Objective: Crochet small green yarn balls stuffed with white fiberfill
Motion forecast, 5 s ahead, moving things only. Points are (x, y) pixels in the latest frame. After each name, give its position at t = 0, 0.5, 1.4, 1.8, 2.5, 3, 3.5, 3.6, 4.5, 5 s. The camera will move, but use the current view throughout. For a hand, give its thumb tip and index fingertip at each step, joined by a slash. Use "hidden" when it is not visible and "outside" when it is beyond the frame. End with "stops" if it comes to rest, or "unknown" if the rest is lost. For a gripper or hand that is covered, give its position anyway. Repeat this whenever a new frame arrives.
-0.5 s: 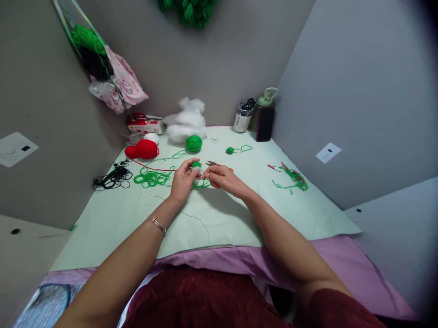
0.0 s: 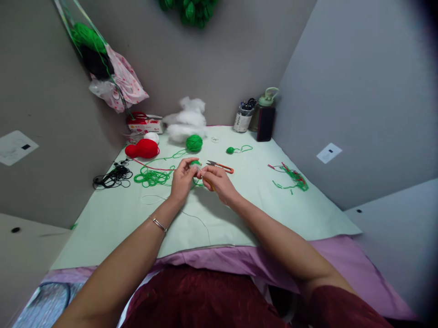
small green crocheted ball with white stuffing: (194, 166) (200, 171) (195, 165) (196, 165) (197, 170) (195, 168) (192, 165) (186, 162) (192, 167) (196, 167)
yellow-handled crochet hook: (210, 186) (121, 250) (212, 179) (213, 183) (215, 183) (217, 183) (215, 192) (213, 209) (222, 192) (225, 186)
left hand: (201, 166)/(198, 160) (204, 167)/(204, 167) (198, 166)/(196, 159) (199, 168)/(196, 160) (199, 170)/(199, 166) (197, 168)/(200, 166) (194, 166)/(196, 162) (190, 164)/(192, 160) (194, 164)/(193, 163) (200, 167)/(199, 162)
right hand: (200, 171)/(200, 179) (121, 252)/(114, 254) (204, 167)/(199, 175) (203, 171)/(199, 179) (199, 181)/(198, 184) (203, 173)/(195, 182) (198, 186)/(191, 198) (195, 202)/(189, 218) (196, 171)/(201, 180) (195, 170)/(200, 180)

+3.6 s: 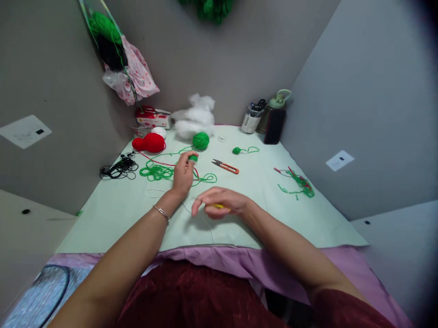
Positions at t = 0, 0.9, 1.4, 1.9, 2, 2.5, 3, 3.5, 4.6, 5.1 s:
small green crocheted ball with white stuffing: (193, 159) (199, 164) (204, 164) (208, 167) (208, 167) (207, 167) (207, 168) (204, 168) (208, 170) (212, 168)
yellow-handled crochet hook: (219, 207) (227, 191) (231, 186) stops
left hand: (197, 161)/(199, 157) (201, 161)/(200, 160) (207, 164)/(206, 159) (207, 161)/(213, 160) (206, 159)/(213, 161) (212, 168)/(211, 163) (208, 167)/(206, 164) (209, 167)/(204, 164) (207, 168)/(202, 166) (214, 168)/(209, 166)
right hand: (202, 199)/(194, 215) (204, 168)/(208, 177) (203, 167)/(206, 178) (208, 165)/(213, 177) (208, 165)/(213, 177) (207, 172)/(208, 179) (206, 168)/(209, 178) (205, 175)/(203, 178) (207, 173)/(211, 176) (212, 168)/(215, 175)

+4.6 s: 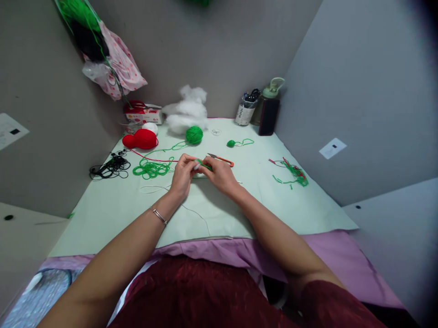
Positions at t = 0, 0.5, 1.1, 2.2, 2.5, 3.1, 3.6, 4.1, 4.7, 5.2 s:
small green crocheted ball with white stuffing: (201, 164) (205, 162) (201, 163) (199, 161) (201, 162) (198, 163) (200, 165) (196, 161) (170, 149) (172, 148)
left hand: (200, 162)/(194, 161) (207, 162)/(201, 160) (201, 162)/(197, 160) (202, 162)/(200, 158) (204, 160)/(200, 157) (199, 163)/(195, 160) (205, 164)/(196, 162) (199, 162)/(201, 158) (174, 148)/(172, 146) (175, 147)/(173, 145)
right hand: (200, 168)/(204, 170) (205, 162)/(209, 169) (199, 164)/(202, 172) (201, 160)/(204, 171) (202, 162)/(203, 171) (198, 167)/(202, 172) (205, 166)/(205, 170) (201, 166)/(200, 171) (202, 179)/(193, 185) (199, 183)/(196, 180)

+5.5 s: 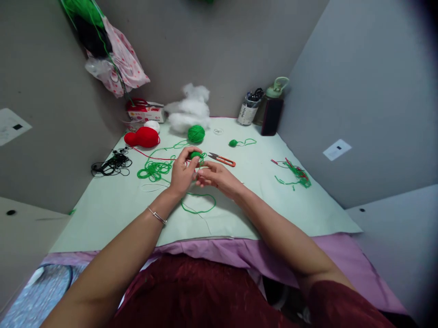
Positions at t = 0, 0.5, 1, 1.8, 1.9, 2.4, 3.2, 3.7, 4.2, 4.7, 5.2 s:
small green crocheted ball with white stuffing: (196, 157) (188, 153) (192, 155) (207, 188) (209, 189) (209, 191) (210, 194) (221, 189) (213, 187) stops
yellow-handled crochet hook: (226, 178) (226, 178) (223, 176) (250, 169) (247, 171) (244, 173) (224, 196) (238, 189) (233, 191) (236, 189) (237, 188)
left hand: (199, 157)/(200, 152) (191, 153)/(192, 149) (195, 155)/(197, 151) (208, 181)/(214, 183) (210, 183)/(216, 185) (210, 184)/(217, 187) (212, 187)/(213, 187) (183, 176)/(181, 197) (185, 178)/(195, 182) (212, 190)/(209, 163) (216, 191)/(203, 159)
right hand: (196, 170)/(194, 169) (195, 219)/(194, 224) (226, 176)/(225, 176) (251, 162)/(244, 167) (248, 164)/(240, 169) (245, 168)/(237, 172) (213, 198)/(208, 188) (225, 186)/(225, 182) (218, 183)/(214, 177) (222, 178)/(217, 171) (222, 181)/(217, 171)

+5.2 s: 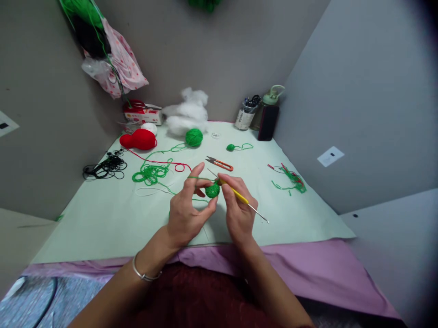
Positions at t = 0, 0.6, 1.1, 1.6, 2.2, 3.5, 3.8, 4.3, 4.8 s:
small green crocheted ball with white stuffing: (212, 190) (212, 196) (215, 206) (216, 210) (215, 212) (213, 216) (208, 215) (218, 212) (218, 218)
yellow-handled crochet hook: (237, 194) (242, 196) (251, 201) (259, 192) (257, 197) (264, 208) (261, 204) (251, 211) (247, 214)
left hand: (214, 197)/(203, 164) (218, 204)/(196, 162) (220, 217)/(201, 163) (222, 219)/(212, 171) (218, 219)/(216, 174) (217, 225)/(210, 174) (210, 221)/(215, 182) (218, 216)/(217, 183) (222, 224)/(214, 180)
right hand: (222, 186)/(216, 176) (227, 192)/(222, 185) (228, 200)/(224, 197) (242, 194)/(234, 199) (237, 202)/(228, 209) (241, 208)/(235, 209) (242, 205)/(237, 207) (229, 207)/(223, 204) (224, 211)/(218, 207)

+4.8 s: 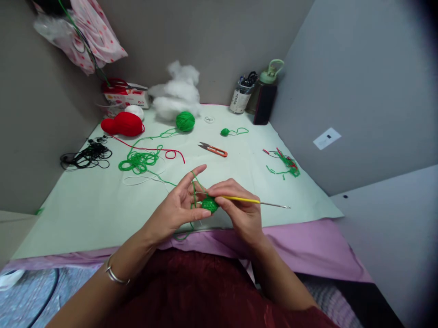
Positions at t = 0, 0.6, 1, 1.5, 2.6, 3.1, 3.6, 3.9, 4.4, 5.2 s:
small green crocheted ball with white stuffing: (209, 205) (208, 201) (202, 203) (206, 203) (203, 198) (205, 204) (206, 204) (211, 205) (207, 208) (203, 208)
yellow-handled crochet hook: (240, 200) (243, 215) (252, 188) (247, 195) (230, 232) (253, 209) (236, 224) (247, 204) (248, 196) (247, 196)
left hand: (214, 211)/(205, 166) (209, 199)/(206, 169) (202, 199)/(209, 172) (214, 213)/(204, 168) (211, 203)/(201, 172) (211, 212)/(206, 171) (215, 212)/(202, 171) (211, 207)/(212, 179) (215, 220)/(213, 181) (210, 217)/(212, 181)
right hand: (215, 197)/(208, 194) (215, 201)/(206, 196) (235, 189)/(227, 190) (224, 196)/(218, 195) (214, 207)/(204, 205) (224, 204)/(217, 201) (217, 206)/(208, 202) (222, 200)/(215, 196) (227, 197)/(221, 197) (226, 201)/(217, 204)

